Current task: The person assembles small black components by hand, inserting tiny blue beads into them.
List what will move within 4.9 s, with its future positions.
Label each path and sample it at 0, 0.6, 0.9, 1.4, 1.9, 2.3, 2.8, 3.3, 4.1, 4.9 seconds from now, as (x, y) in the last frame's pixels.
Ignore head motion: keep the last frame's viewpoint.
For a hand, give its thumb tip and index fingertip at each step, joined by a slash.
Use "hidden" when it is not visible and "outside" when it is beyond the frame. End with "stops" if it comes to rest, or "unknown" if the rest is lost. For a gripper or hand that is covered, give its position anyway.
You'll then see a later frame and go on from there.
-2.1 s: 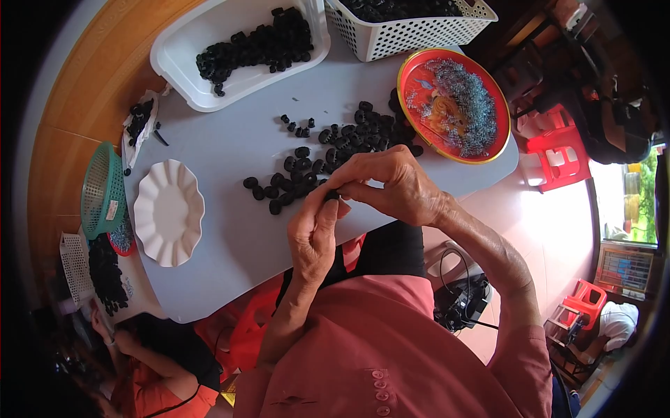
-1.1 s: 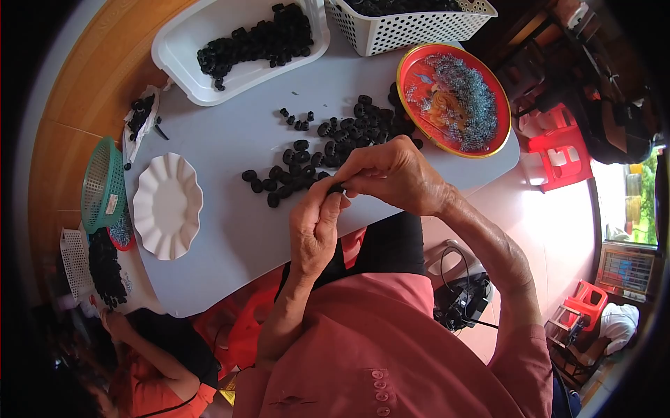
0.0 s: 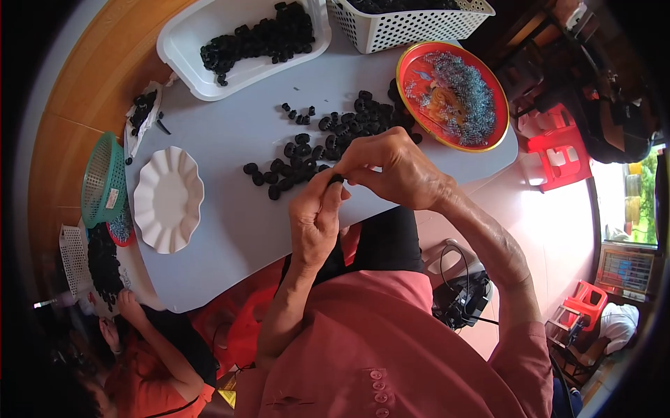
small round black plastic component: (336, 180) (333, 174) (336, 178) (342, 184) (347, 168) outside hidden hidden hidden hidden
small round black plastic component: hidden hidden hidden hidden hidden hidden hidden hidden (322, 181) (346, 184)
left hand: (338, 186)/(343, 174) (324, 183)/(334, 175) (328, 179)/(344, 178) (329, 184)/(347, 181) (316, 179)/(343, 182) (330, 193)/(351, 194) (340, 192)/(356, 195) (344, 193)/(361, 194) (303, 174)/(330, 168) (340, 181)/(348, 172)
right hand: (352, 177)/(341, 171) (338, 195)/(326, 158) (336, 201)/(331, 160) (340, 202)/(335, 164) (346, 186)/(345, 154) outside (373, 112)/(369, 106) (327, 107)/(318, 103) (333, 186)/(325, 174) (454, 96)/(449, 93)

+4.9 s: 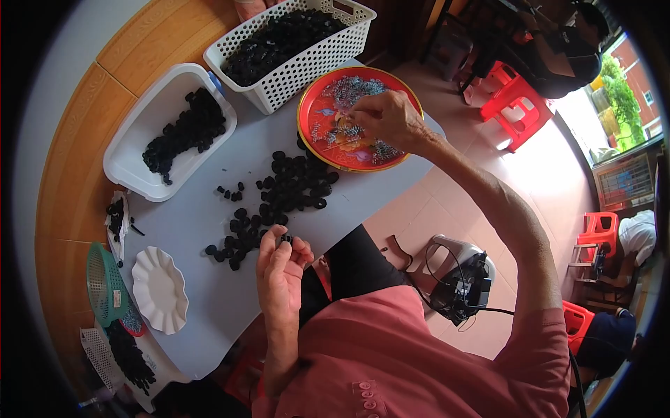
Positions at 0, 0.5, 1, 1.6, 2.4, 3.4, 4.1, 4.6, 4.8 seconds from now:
small round black plastic component: (285, 239) (293, 243) (291, 238) (287, 239) (293, 239) (355, 263) (371, 254) (430, 235) (435, 230)
left hand: (278, 239)/(284, 228) (287, 242)/(297, 232) (284, 240)/(291, 230) (282, 241)/(289, 229) (286, 242)/(295, 231) (350, 265)/(357, 258) (369, 256)/(374, 254) (427, 239)/(433, 229) (429, 235)/(435, 223)
right hand: (358, 119)/(354, 117) (360, 106)/(354, 105) (345, 143)/(338, 141) (333, 147)/(330, 146) (350, 131)/(347, 130) (376, 116)/(371, 112) (450, 164)/(447, 166) (438, 200)/(434, 204) (429, 203)/(426, 207)

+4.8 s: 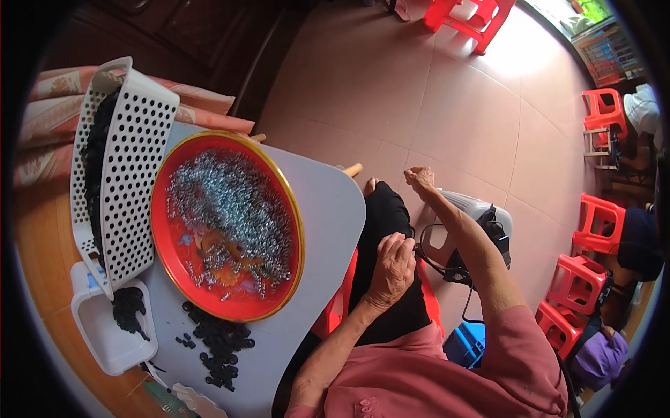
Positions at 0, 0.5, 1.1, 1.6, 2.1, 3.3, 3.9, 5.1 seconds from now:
left hand: (410, 255)/(412, 240) (415, 255)/(419, 238) (415, 260)/(420, 245) (392, 261)/(402, 261) (392, 261)/(402, 257) (395, 253)/(407, 255) (394, 251)/(404, 252) (376, 244)/(385, 236)
right hand: (407, 172)/(406, 177) (395, 177)/(394, 177) (382, 174)/(384, 164) (380, 169)/(379, 155) (377, 164)/(375, 150) (396, 163)/(397, 165) (397, 167)/(400, 168) (394, 157)/(396, 160)

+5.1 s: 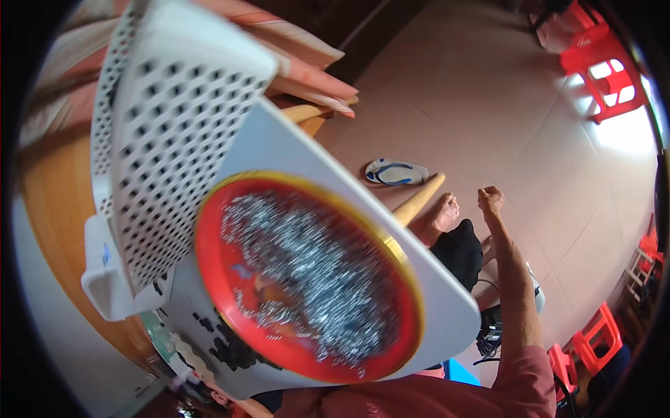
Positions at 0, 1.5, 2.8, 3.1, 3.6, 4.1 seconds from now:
small round black plastic component: hidden (302, 400) (284, 364) stops
left hand: (436, 296)/(447, 291) (301, 401)/(304, 401) (281, 368)/(285, 361) stops
right hand: (481, 190)/(481, 193) (225, 230)/(219, 224) (267, 240)/(266, 232) (258, 237)/(260, 227) (250, 230)/(246, 213) (252, 221)/(244, 204)

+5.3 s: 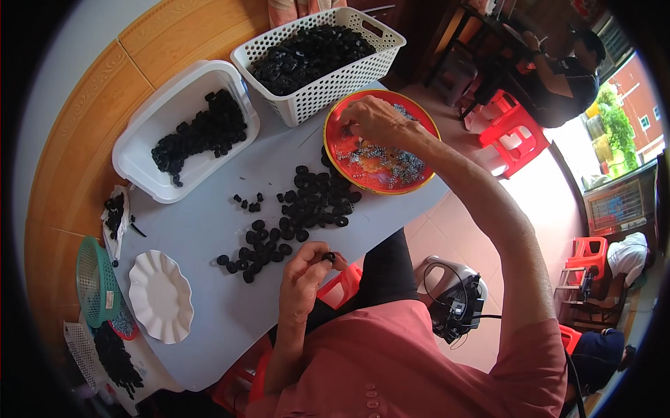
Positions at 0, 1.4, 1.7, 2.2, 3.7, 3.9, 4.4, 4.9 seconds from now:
small round black plastic component: (329, 257) (290, 266) (284, 271) (290, 271) (291, 261) stops
left hand: (325, 262)/(329, 253) (289, 269)/(292, 259) (285, 275)/(284, 266) (292, 277)/(291, 266) (292, 265)/(293, 256) stops
right hand: (353, 127)/(348, 124) (291, 249)/(285, 246) (251, 196)/(243, 191) (245, 190)/(244, 185) (304, 254)/(294, 254) (307, 256)/(297, 256) (303, 257)/(292, 256) (305, 255)/(297, 258)

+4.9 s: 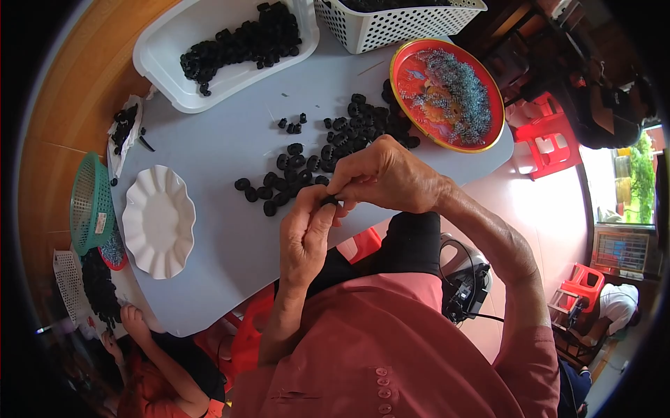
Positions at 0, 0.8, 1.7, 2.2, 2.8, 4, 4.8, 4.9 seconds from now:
small round black plastic component: (329, 202) (320, 198) (323, 198) (325, 195) (326, 194) (304, 174) hidden hidden
left hand: (330, 202)/(334, 195) (323, 200)/(327, 192) (324, 200)/(329, 192) (325, 198)/(328, 192) (320, 200)/(329, 203) (300, 178)/(317, 185) (276, 196)/(296, 185) (273, 210)/(289, 202)
right hand: (347, 194)/(336, 195) (335, 188)/(326, 187) (337, 192)/(328, 192) (340, 193)/(326, 184) (327, 217)/(320, 177) (323, 227)/(320, 163) (339, 194)/(338, 183) (339, 185)/(332, 177)

